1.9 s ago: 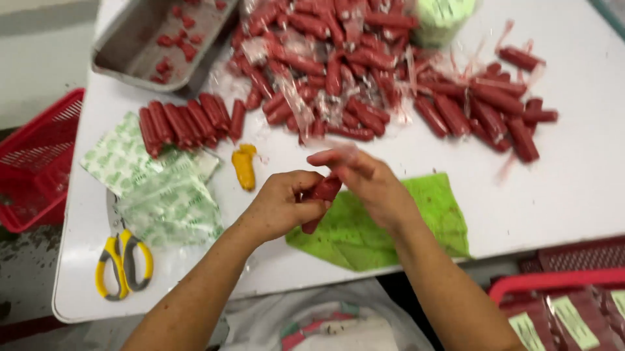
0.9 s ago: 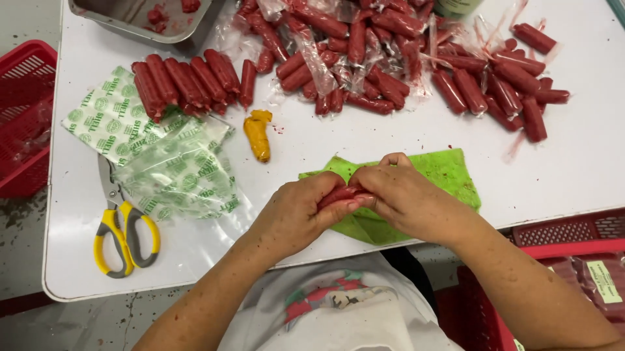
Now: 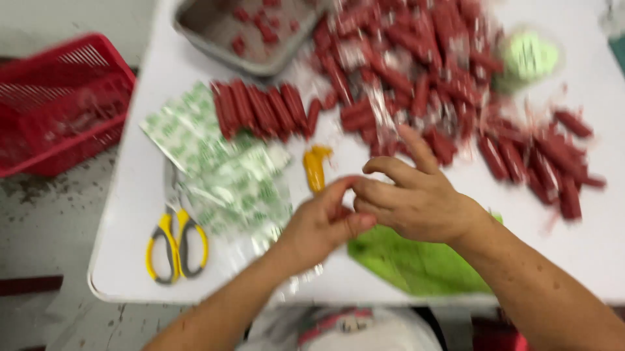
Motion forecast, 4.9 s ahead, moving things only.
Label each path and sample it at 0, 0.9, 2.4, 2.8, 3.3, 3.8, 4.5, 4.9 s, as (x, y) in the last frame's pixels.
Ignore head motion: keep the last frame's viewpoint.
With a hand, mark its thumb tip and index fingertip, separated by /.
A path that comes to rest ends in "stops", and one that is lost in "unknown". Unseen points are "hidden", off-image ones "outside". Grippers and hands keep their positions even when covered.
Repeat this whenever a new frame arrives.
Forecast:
red sausage in clear casing: (353, 210) (387, 242) (418, 238) (430, 212) (543, 136) (574, 119) stops
red sausage in clear casing: hidden hidden hidden hidden hidden (475, 210) (475, 256) (511, 290)
left hand: (371, 220)/(371, 187) (379, 240)/(380, 246) (451, 255)/(432, 238) (470, 211)/(473, 211) (400, 92)/(414, 85) (469, 247)/(481, 245) (536, 236)/(543, 236) (449, 293)/(455, 305)
right hand: (372, 194)/(365, 197) (411, 241)/(397, 252) (450, 249)/(440, 246) (435, 212)/(452, 202) (600, 125)/(606, 116) (499, 188)/(445, 177) (477, 250)/(463, 246) (480, 277)/(484, 280)

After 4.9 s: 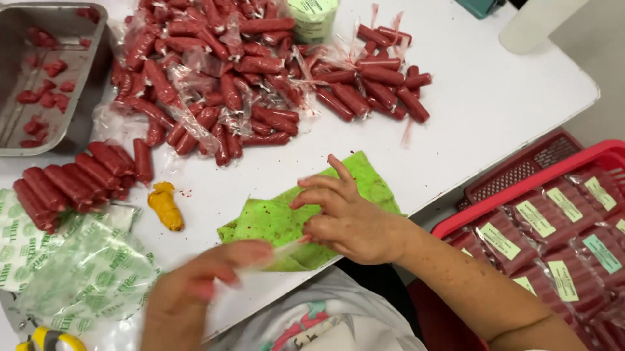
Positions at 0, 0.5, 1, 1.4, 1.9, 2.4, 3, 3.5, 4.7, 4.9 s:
red sausage in clear casing: (317, 237) (308, 305) (264, 194) (286, 218) (292, 193) (348, 109) hidden hidden hidden hidden
red sausage in clear casing: hidden hidden hidden hidden hidden hidden (244, 185) (292, 253) (278, 232) (285, 225)
left hand: (213, 288)/(238, 291) (295, 333)/(298, 336) (295, 216)/(299, 219) (289, 233)/(275, 203) (278, 194)/(279, 183) (201, 147)/(221, 109) (233, 113)/(244, 121) (190, 278)/(243, 253) (259, 220)/(264, 219) (306, 239)/(287, 215)
right hand: (307, 234)/(315, 234) (322, 316)/(329, 335) (279, 197)/(279, 198) (290, 226)/(284, 232) (282, 202)/(296, 182) (329, 74)/(320, 83) (271, 153)/(273, 163) (294, 252)/(291, 257) (292, 222)/(290, 236) (298, 222)/(288, 228)

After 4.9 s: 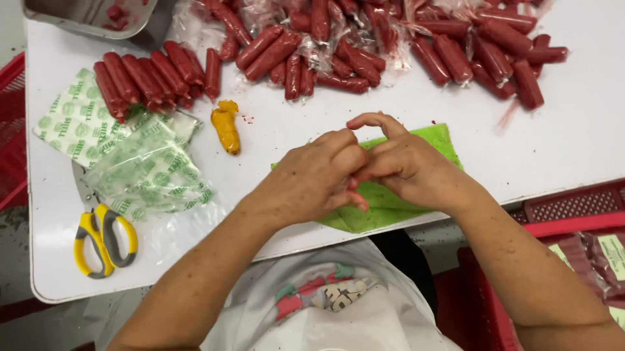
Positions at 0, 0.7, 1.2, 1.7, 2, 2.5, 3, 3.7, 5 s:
red sausage in clear casing: (356, 179) (330, 166) (347, 163) outside outside hidden hidden hidden hidden
red sausage in clear casing: hidden (219, 15) (219, 15) (227, 23) outside (322, 170) (325, 219) (308, 207) (87, 70)
left hand: (368, 200)/(356, 169) (343, 148)/(344, 133) (337, 145)/(345, 148) (219, 38)/(218, 34) (233, 20)/(231, 18) (312, 184)/(301, 144) (283, 127)/(328, 88) (338, 216)/(336, 198) (133, 71)/(150, 73)
right hand: (362, 180)/(351, 184) (356, 151)/(349, 139) (337, 165)/(340, 165) outside (377, 159)/(368, 148) (333, 125)/(312, 139) (372, 152)/(371, 161) (358, 173)/(359, 189) (117, 72)/(114, 77)

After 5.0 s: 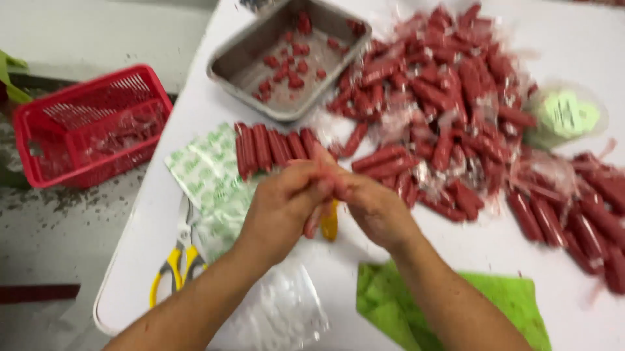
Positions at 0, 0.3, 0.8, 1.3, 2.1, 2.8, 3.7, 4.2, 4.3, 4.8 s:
yellow wrapped pricking tool: (330, 220) (330, 220) (330, 220) (330, 220) (379, 234) (423, 284) (381, 206) stops
small heap of tied red sausages: (571, 210) (571, 210) (571, 210) (571, 210) (571, 210) (571, 210) (571, 210) (571, 210) (571, 210) (595, 209)
red sausage in clear casing: (330, 193) (446, 325) outside outside outside (481, 350) (509, 333) (509, 330) (554, 321) hidden
left hand: (329, 180)/(338, 184) (392, 282)/(394, 291) outside outside (397, 250)/(396, 223) (449, 302)/(467, 281) outside/(465, 321) (466, 277)/(473, 282) (446, 205)/(449, 211) (571, 279)/(609, 233)
right hand: (338, 192)/(312, 181) (432, 299)/(406, 307) outside (493, 347)/(492, 347) outside outside (449, 317)/(454, 308) (462, 311)/(450, 310) (497, 294)/(489, 297) (561, 276)/(600, 225)

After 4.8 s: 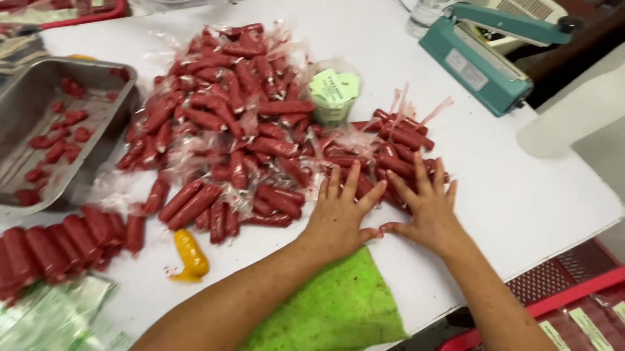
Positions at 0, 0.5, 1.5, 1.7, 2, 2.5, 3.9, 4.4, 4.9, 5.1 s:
small heap of tied red sausages: (386, 161) (414, 118) stops
red sausage in clear casing: hidden hidden (296, 212) (300, 279) (283, 299) (290, 319) (297, 278) (358, 210) (416, 143) (416, 143)
red sausage in clear casing: hidden hidden hidden hidden hidden hidden hidden hidden (293, 236) (320, 285)
left hand: (378, 234)/(383, 183) (418, 153)/(425, 117) (280, 210)/(279, 217) (273, 246)/(251, 184) (251, 271)/(280, 285) outside (264, 295)/(268, 285) (274, 210)/(279, 203) (285, 244)/(301, 236) (297, 295)/(321, 288)
right hand: (384, 230)/(388, 174) (417, 148)/(424, 117) (295, 223)/(280, 204) (282, 250)/(276, 265) (291, 314)/(273, 310) outside (273, 297)/(292, 274) (345, 186)/(342, 188) (318, 283)/(342, 218) (309, 299)/(307, 261)

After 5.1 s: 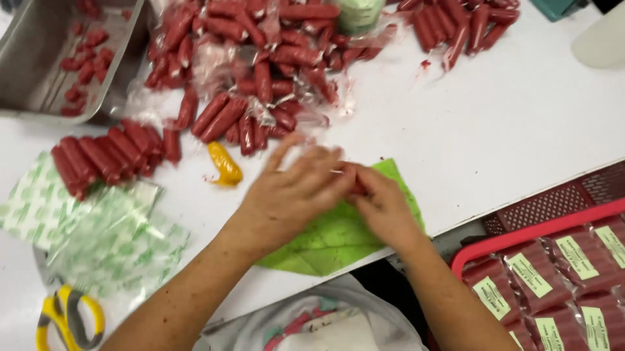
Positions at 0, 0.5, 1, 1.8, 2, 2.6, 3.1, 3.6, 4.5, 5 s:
red sausage in clear casing: (352, 181) (356, 209) (336, 245) (307, 244) (307, 190) (327, 215) (337, 223) (427, 54) (415, 91) (415, 91)
red sausage in clear casing: (224, 119) (224, 119) (224, 119) (224, 119) (224, 119) (224, 119) (224, 119) (216, 107) (226, 215) (173, 252)
left hand: (331, 186)/(355, 176) (363, 212)/(363, 200) (176, 327)/(245, 221) (300, 229)/(317, 242) (327, 217)/(335, 221) (329, 226)/(305, 225) (330, 214)/(339, 203) (248, 123)/(225, 110) (233, 225)/(230, 196) (175, 280)/(196, 218)
right hand: (340, 199)/(338, 164) (335, 221)/(318, 216) (316, 260)/(317, 259) (323, 230)/(323, 224) (318, 217)/(319, 214) (325, 225)/(314, 213) (323, 213)/(322, 212) (424, 46)/outside (229, 209)/(240, 205) (171, 227)/(191, 229)

